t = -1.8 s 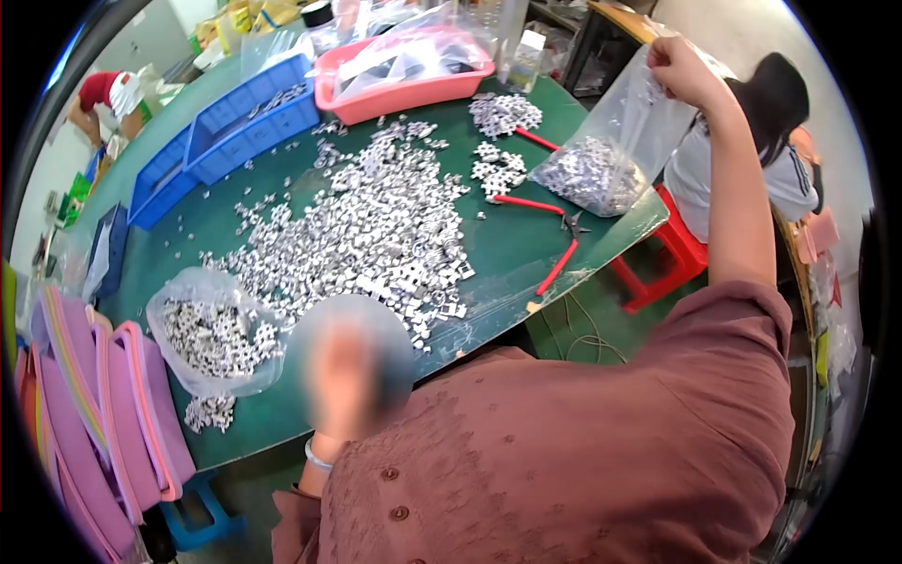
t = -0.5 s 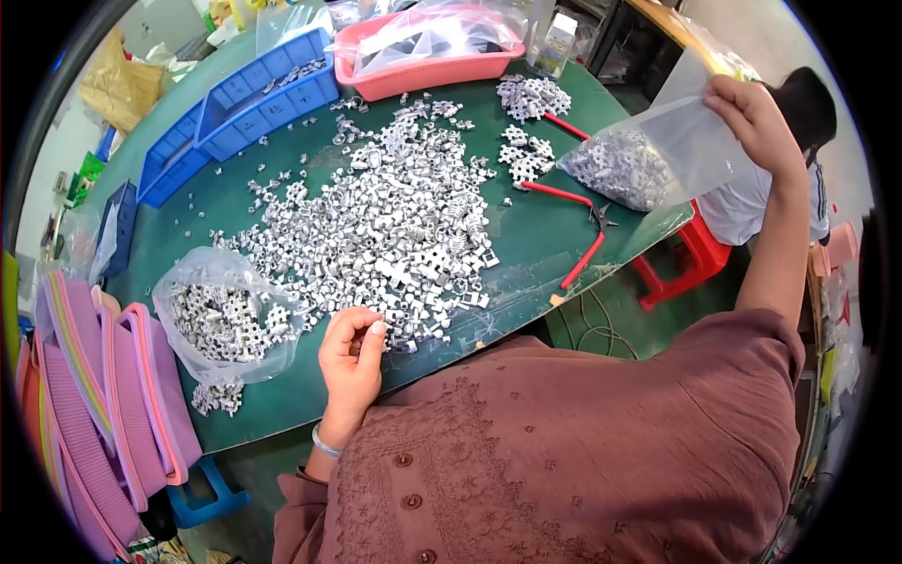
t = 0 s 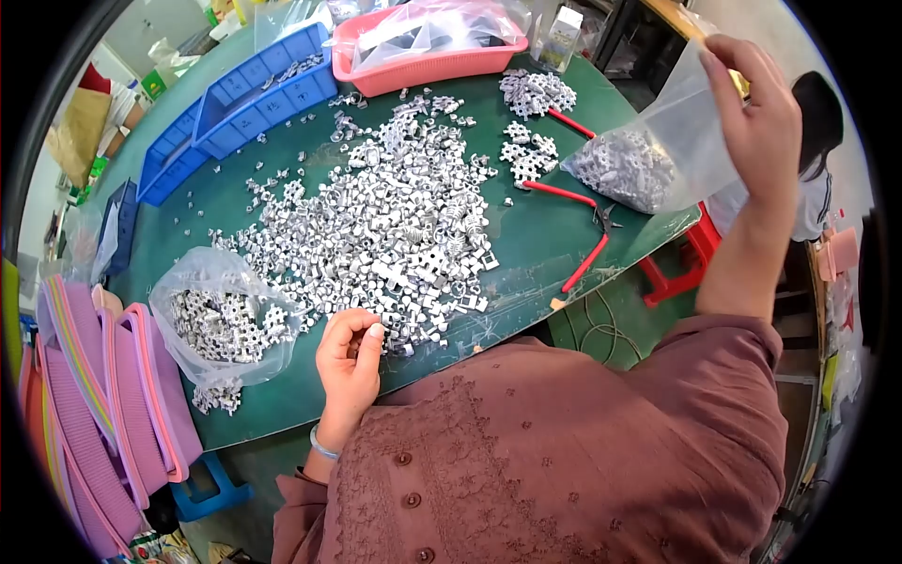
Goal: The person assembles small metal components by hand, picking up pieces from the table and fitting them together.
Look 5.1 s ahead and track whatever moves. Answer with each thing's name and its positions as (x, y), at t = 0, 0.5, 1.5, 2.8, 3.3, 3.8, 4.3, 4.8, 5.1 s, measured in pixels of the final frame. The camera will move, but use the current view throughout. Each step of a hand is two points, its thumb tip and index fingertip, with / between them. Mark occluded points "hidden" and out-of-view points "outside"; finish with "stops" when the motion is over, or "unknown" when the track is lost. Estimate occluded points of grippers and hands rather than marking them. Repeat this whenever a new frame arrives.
clear zip bag of small metal parts: (654, 152) (640, 167) stops
perforated silver metal piece: hidden hidden hidden (372, 161) (349, 257) (353, 305) (344, 305) (351, 293) (348, 298)
left hand: (379, 327)/(379, 323) (365, 339)/(363, 334) (360, 334)/(359, 329) (397, 180)/(369, 173) (360, 260)/(349, 257) (360, 311)/(354, 299) (346, 320)/(330, 290) (363, 315)/(339, 301) (354, 315)/(333, 308)
right hand: (716, 58)/(717, 45) (451, 106)/(429, 96) (417, 123)/(401, 118) (380, 161)/(379, 139) (384, 161)/(382, 139) (386, 243)/(367, 227) (365, 289)/(341, 280) (366, 280)/(350, 272) (369, 285)/(352, 282)

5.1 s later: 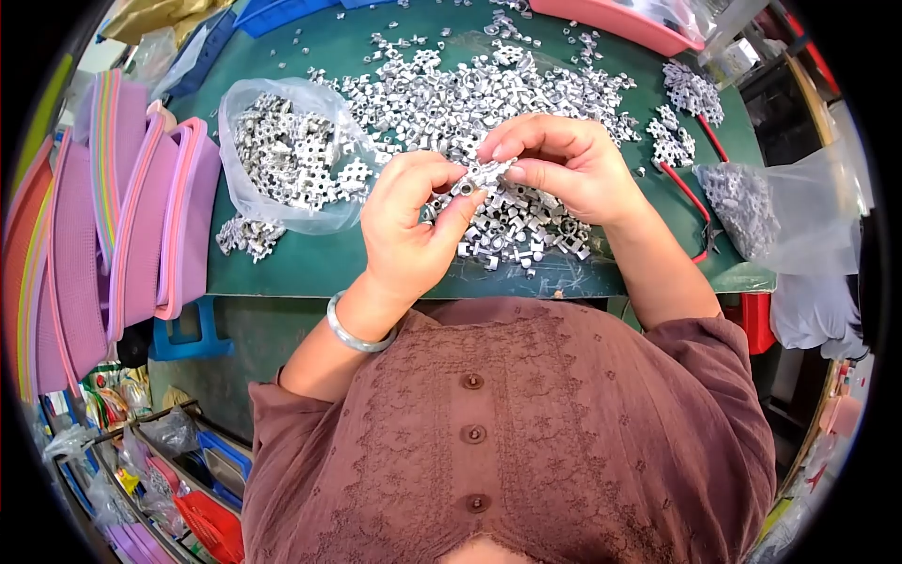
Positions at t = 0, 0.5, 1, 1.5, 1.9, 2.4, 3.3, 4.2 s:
left hand: (478, 196)/(462, 177) (475, 196)/(457, 177) (478, 194)/(458, 178) (473, 195)/(457, 179) (476, 194)/(462, 188) (463, 188)/(477, 187) stops
right hand: (515, 172)/(502, 159) (510, 168)/(496, 156) (508, 166)/(495, 154) (510, 167)/(495, 152) (510, 167)/(497, 153) (516, 150)/(496, 142) (516, 157)/(496, 150) (518, 162)/(499, 156)

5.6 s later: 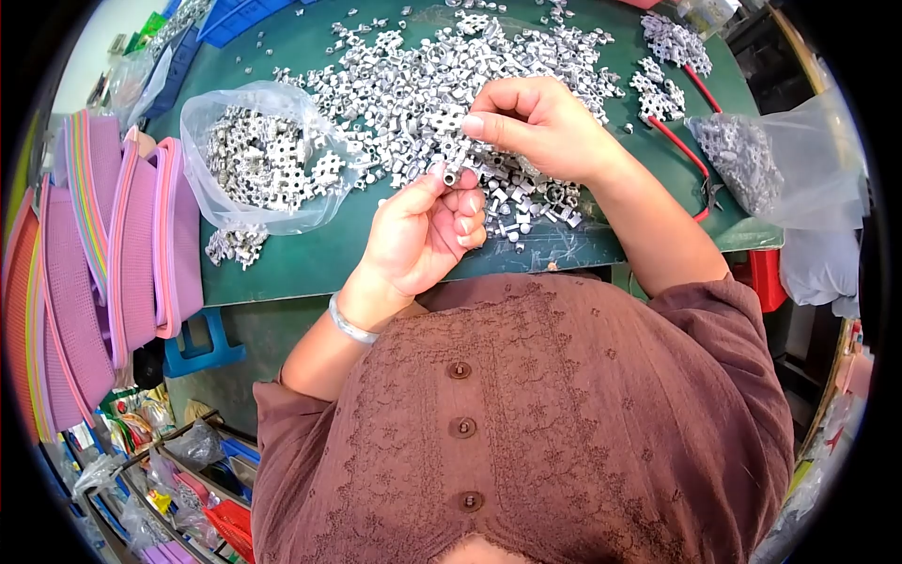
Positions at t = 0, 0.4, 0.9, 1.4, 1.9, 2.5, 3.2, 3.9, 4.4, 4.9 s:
perforated silver metal piece: hidden hidden hidden hidden hidden hidden (484, 127) (461, 129) (462, 132) (469, 141)
left hand: (436, 165)/(468, 183) (444, 173)/(473, 186) (436, 168)/(472, 185) (432, 165)/(469, 182) (429, 164)/(459, 175) (412, 173)/(428, 171) (370, 156)/(382, 138) (453, 162)/(458, 156) (454, 168)/(458, 160) (462, 176)/(465, 166)
right hand: (467, 128)/(476, 134) (467, 130)/(478, 139) (466, 128)/(483, 137) (469, 119)/(481, 136) (472, 121)/(469, 129) (487, 99)/(468, 102) (510, 114)/(510, 110) (490, 106)/(475, 112) (488, 107)/(473, 117) (485, 113)/(472, 118)

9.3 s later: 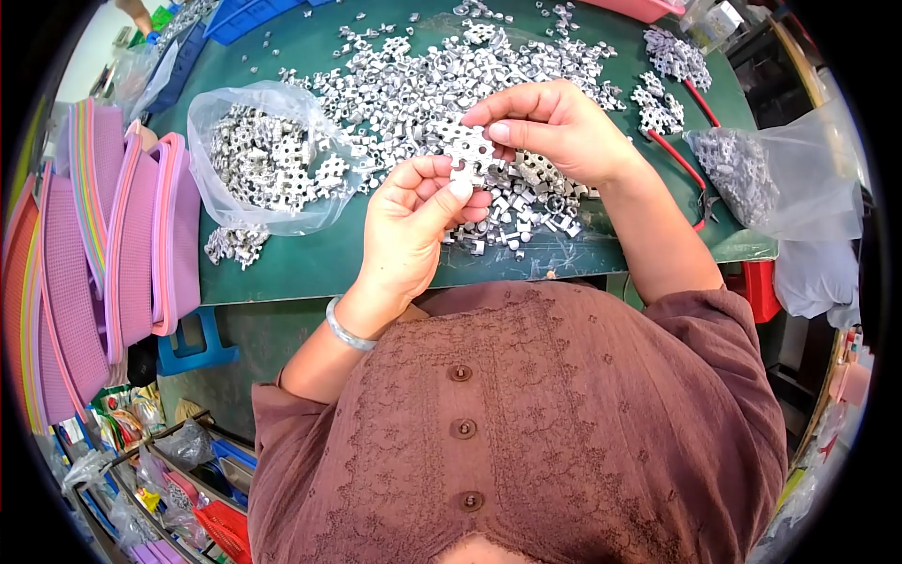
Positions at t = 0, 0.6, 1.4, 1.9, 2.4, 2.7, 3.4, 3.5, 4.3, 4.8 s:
left hand: (461, 183)/(456, 167) (462, 184)/(454, 167) (460, 183)/(441, 153) (466, 187)/(447, 162) (469, 190)/(455, 167) (466, 189)/(444, 156) (446, 179)/(466, 173) (449, 180)/(469, 174) (464, 188)/(481, 185) (455, 185)/(468, 178)
right hand: (495, 132)/(470, 123) (498, 134)/(471, 126) (492, 135)/(475, 130) (493, 137)/(474, 129) (491, 139)/(470, 128) (491, 138)/(471, 130) (486, 129)/(482, 138) (486, 128)/(480, 137) (489, 130)/(476, 138) (487, 132)/(472, 133)

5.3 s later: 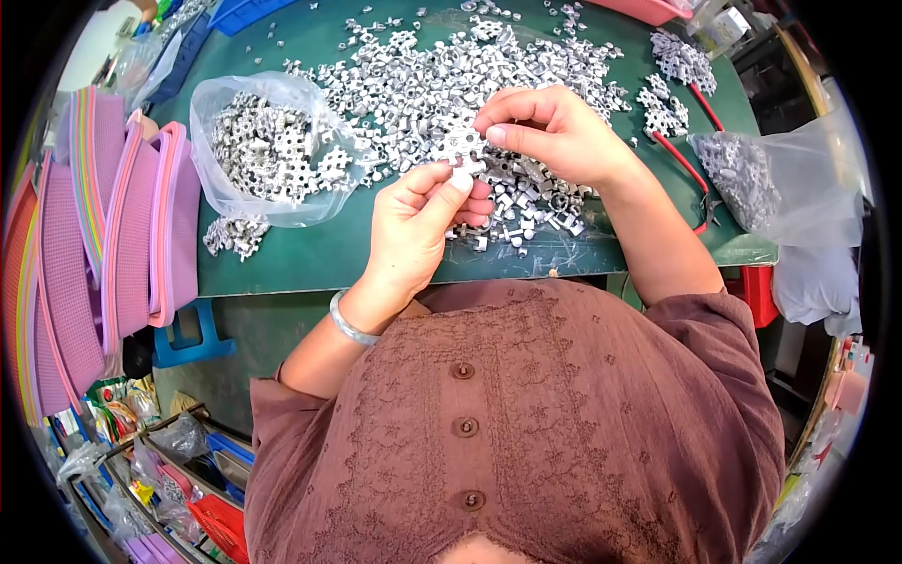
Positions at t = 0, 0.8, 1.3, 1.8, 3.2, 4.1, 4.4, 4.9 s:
perforated silver metal piece: (464, 147) (464, 148) (463, 149) (463, 148) (462, 166) (463, 177) stops
left hand: (459, 178)/(469, 172) (461, 177)/(471, 175) (457, 179)/(468, 175) (453, 179)/(466, 171) (436, 194)/(435, 176) (450, 203)/(439, 180) stops

